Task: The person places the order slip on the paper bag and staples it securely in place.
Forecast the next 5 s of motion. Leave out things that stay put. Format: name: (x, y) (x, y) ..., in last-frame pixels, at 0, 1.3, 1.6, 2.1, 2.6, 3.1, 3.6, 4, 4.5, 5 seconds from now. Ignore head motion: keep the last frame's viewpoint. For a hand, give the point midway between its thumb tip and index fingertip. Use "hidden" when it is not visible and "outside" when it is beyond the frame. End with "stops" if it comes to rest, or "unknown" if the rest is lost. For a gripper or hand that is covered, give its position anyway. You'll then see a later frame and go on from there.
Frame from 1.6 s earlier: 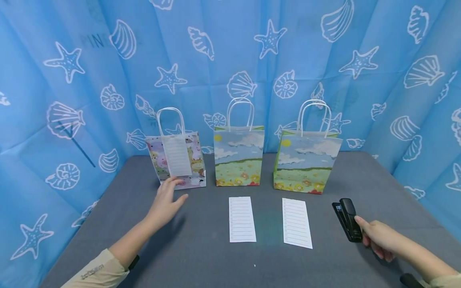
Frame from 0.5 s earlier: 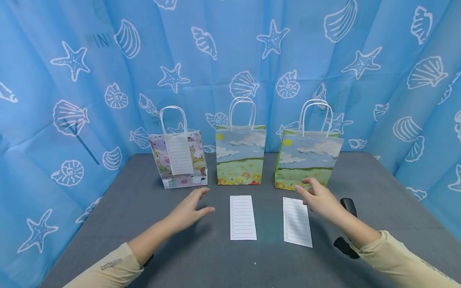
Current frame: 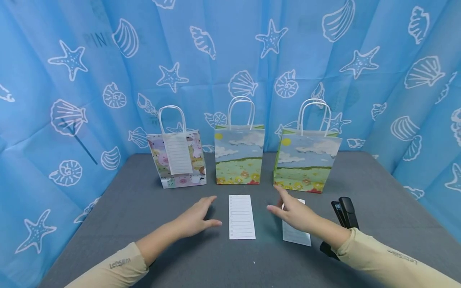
white lined order slip: (241, 217) (241, 217) (241, 216) (242, 218) (241, 215) (241, 200) (243, 192) (241, 183) (242, 172) (241, 161)
left hand: (223, 209) (237, 204) (236, 201) (238, 204) (237, 205) (236, 190) (238, 184) (239, 173) (239, 162) (238, 149)
right hand: (274, 197) (251, 201) (251, 202) (252, 206) (251, 207) (250, 188) (251, 181) (253, 174) (256, 159) (258, 138)

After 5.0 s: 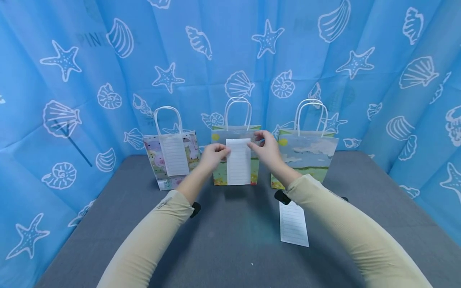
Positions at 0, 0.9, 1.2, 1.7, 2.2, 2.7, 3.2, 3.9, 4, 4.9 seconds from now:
white lined order slip: (238, 162) (237, 156) (237, 155) (238, 157) (239, 157) (240, 153) stops
left hand: (235, 150) (234, 144) (234, 143) (234, 135) stops
right hand: (255, 138) (245, 132) (245, 134) (247, 139) (248, 138) (248, 135) (259, 127) (329, 135) (338, 138) (363, 196)

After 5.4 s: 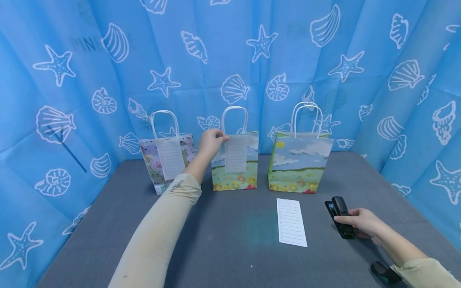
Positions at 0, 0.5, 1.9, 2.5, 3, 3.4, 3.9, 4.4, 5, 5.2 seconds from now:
black stapler: (342, 220) (342, 218) (301, 191) (293, 190) (279, 192) (269, 184) (257, 174) (259, 178) (255, 176) (254, 167)

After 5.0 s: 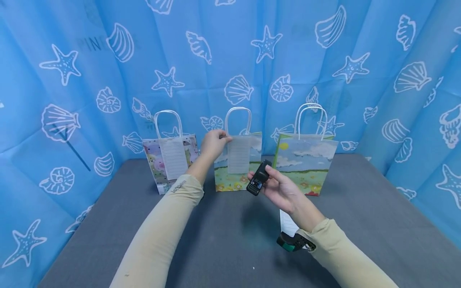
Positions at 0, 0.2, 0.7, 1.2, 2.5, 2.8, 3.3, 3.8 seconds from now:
black stapler: (259, 178) (259, 168) (252, 124) (242, 126) (240, 126) (240, 126) (241, 126) (276, 122)
right hand: (269, 165) (266, 157) (253, 126) (244, 126) (242, 127) (241, 128) (243, 126) (282, 116)

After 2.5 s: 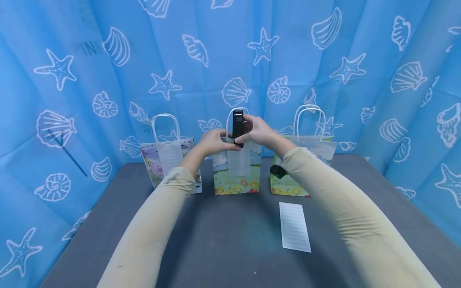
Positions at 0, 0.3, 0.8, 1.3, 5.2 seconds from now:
black stapler: (238, 128) (238, 128) (239, 128) (274, 124) (371, 218)
left hand: (242, 143) (242, 144) (238, 141) (231, 138) (254, 215)
right hand: (240, 129) (239, 131) (241, 128) (279, 118) (386, 229)

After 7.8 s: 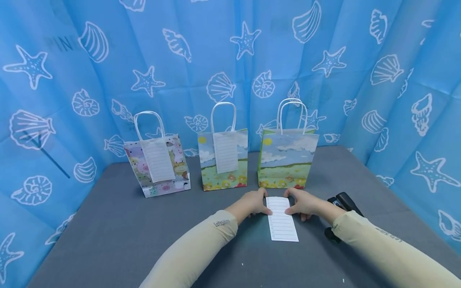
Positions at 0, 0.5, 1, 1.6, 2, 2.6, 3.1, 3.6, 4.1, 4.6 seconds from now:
white lined order slip: (282, 218) (281, 216) (281, 214) (286, 190) (290, 181) (290, 158) stops
left hand: (273, 205) (273, 209) (275, 206) (280, 188) (284, 175) (282, 150) (284, 130) (288, 138) stops
right hand: (288, 205) (291, 209) (293, 197) (298, 173) (305, 159) (307, 141) (306, 138) (311, 132) (304, 137) (304, 137)

